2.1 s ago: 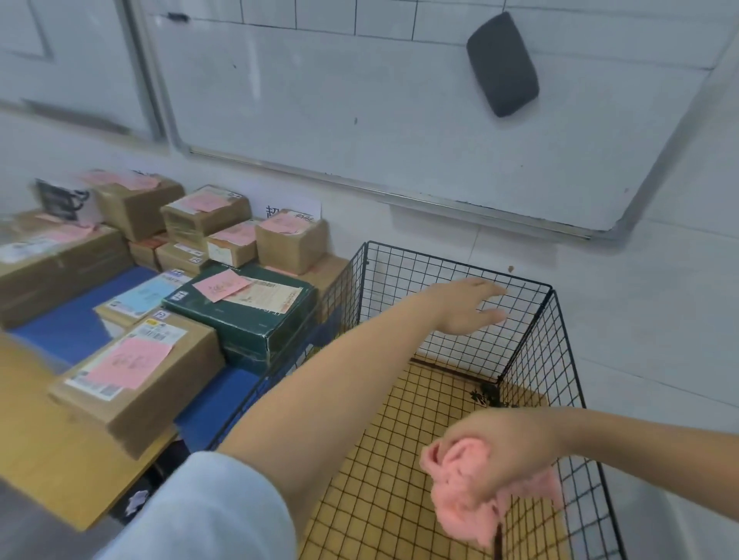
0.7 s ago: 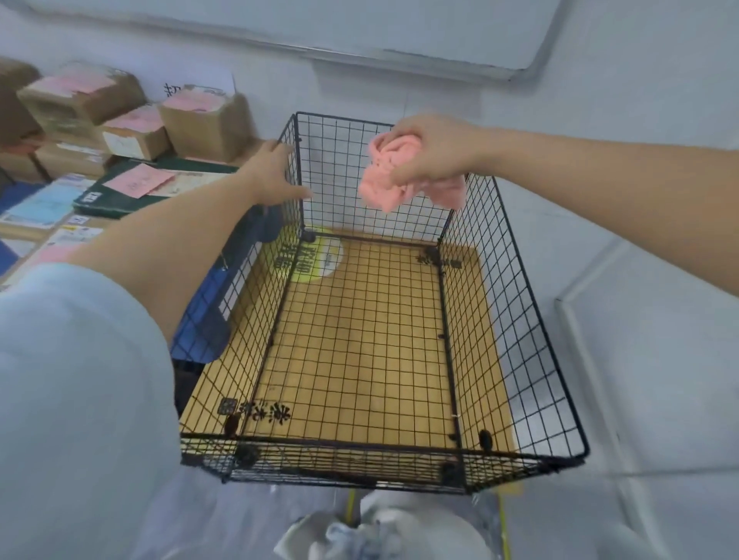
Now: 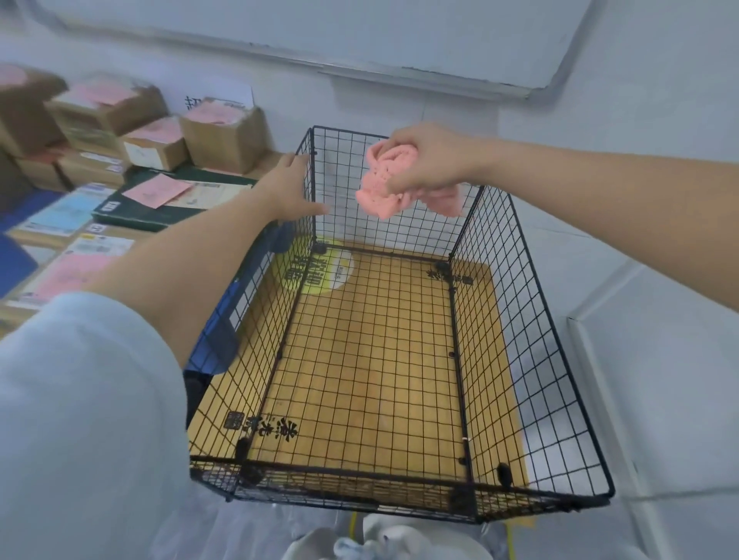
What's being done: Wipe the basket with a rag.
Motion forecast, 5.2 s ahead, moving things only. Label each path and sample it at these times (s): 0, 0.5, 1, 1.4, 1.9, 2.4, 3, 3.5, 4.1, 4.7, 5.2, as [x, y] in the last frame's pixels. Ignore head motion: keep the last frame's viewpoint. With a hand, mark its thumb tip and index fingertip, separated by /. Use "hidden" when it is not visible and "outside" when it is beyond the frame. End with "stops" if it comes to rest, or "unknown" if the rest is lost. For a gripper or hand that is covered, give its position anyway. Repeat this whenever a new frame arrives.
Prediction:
pink rag: [396, 182] [374, 174] [355, 128] [325, 122] [301, 136] [322, 259] stops
black wire basket: [379, 344] [374, 339] [381, 293] [406, 263] [404, 247] [411, 252] [419, 272] [430, 265] [430, 261] [429, 266] [425, 297]
left hand: [330, 209]/[305, 150] [324, 212]/[304, 145] [348, 208]/[317, 145] [370, 206]/[340, 150] [371, 216]/[354, 147] [368, 209]/[347, 146] [358, 216]/[343, 150] [369, 209]/[343, 152] [366, 218]/[347, 152] [351, 228]/[322, 142] [320, 255]/[247, 156]
right hand: [384, 187]/[373, 158] [359, 175]/[350, 147] [335, 120]/[336, 93] [304, 115]/[306, 88] [283, 131]/[283, 114] [307, 140]/[306, 112] [433, 170]/[435, 127] [513, 220]/[542, 167] [518, 231]/[537, 185] [522, 229]/[558, 166] [492, 212]/[510, 136]

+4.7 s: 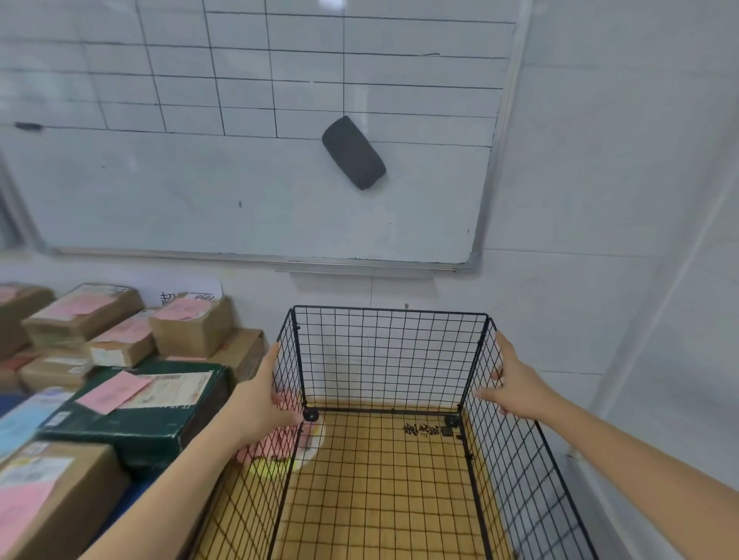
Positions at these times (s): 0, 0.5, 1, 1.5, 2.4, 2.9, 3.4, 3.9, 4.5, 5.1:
black wire basket: [385, 454] [371, 499] outside outside hidden hidden hidden hidden hidden hidden
left hand: [304, 417]/[274, 336] [261, 471]/[190, 379] outside unknown
right hand: [474, 393]/[492, 329] [440, 382]/[442, 311] [401, 392]/[388, 309] [422, 498]/[397, 354] unknown

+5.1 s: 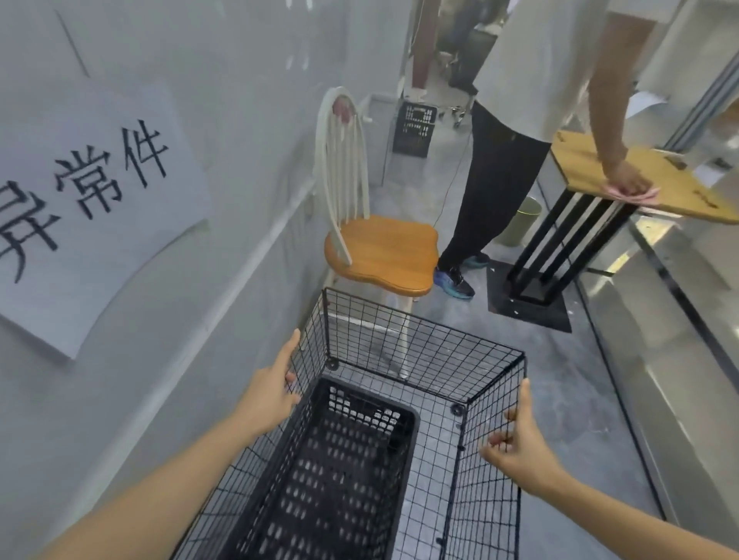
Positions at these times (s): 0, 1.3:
black wire basket: [375, 445] [345, 441]
left hand: [299, 396]/[299, 327] [301, 393]/[294, 343]
right hand: [482, 449]/[524, 374] [433, 436]/[455, 376]

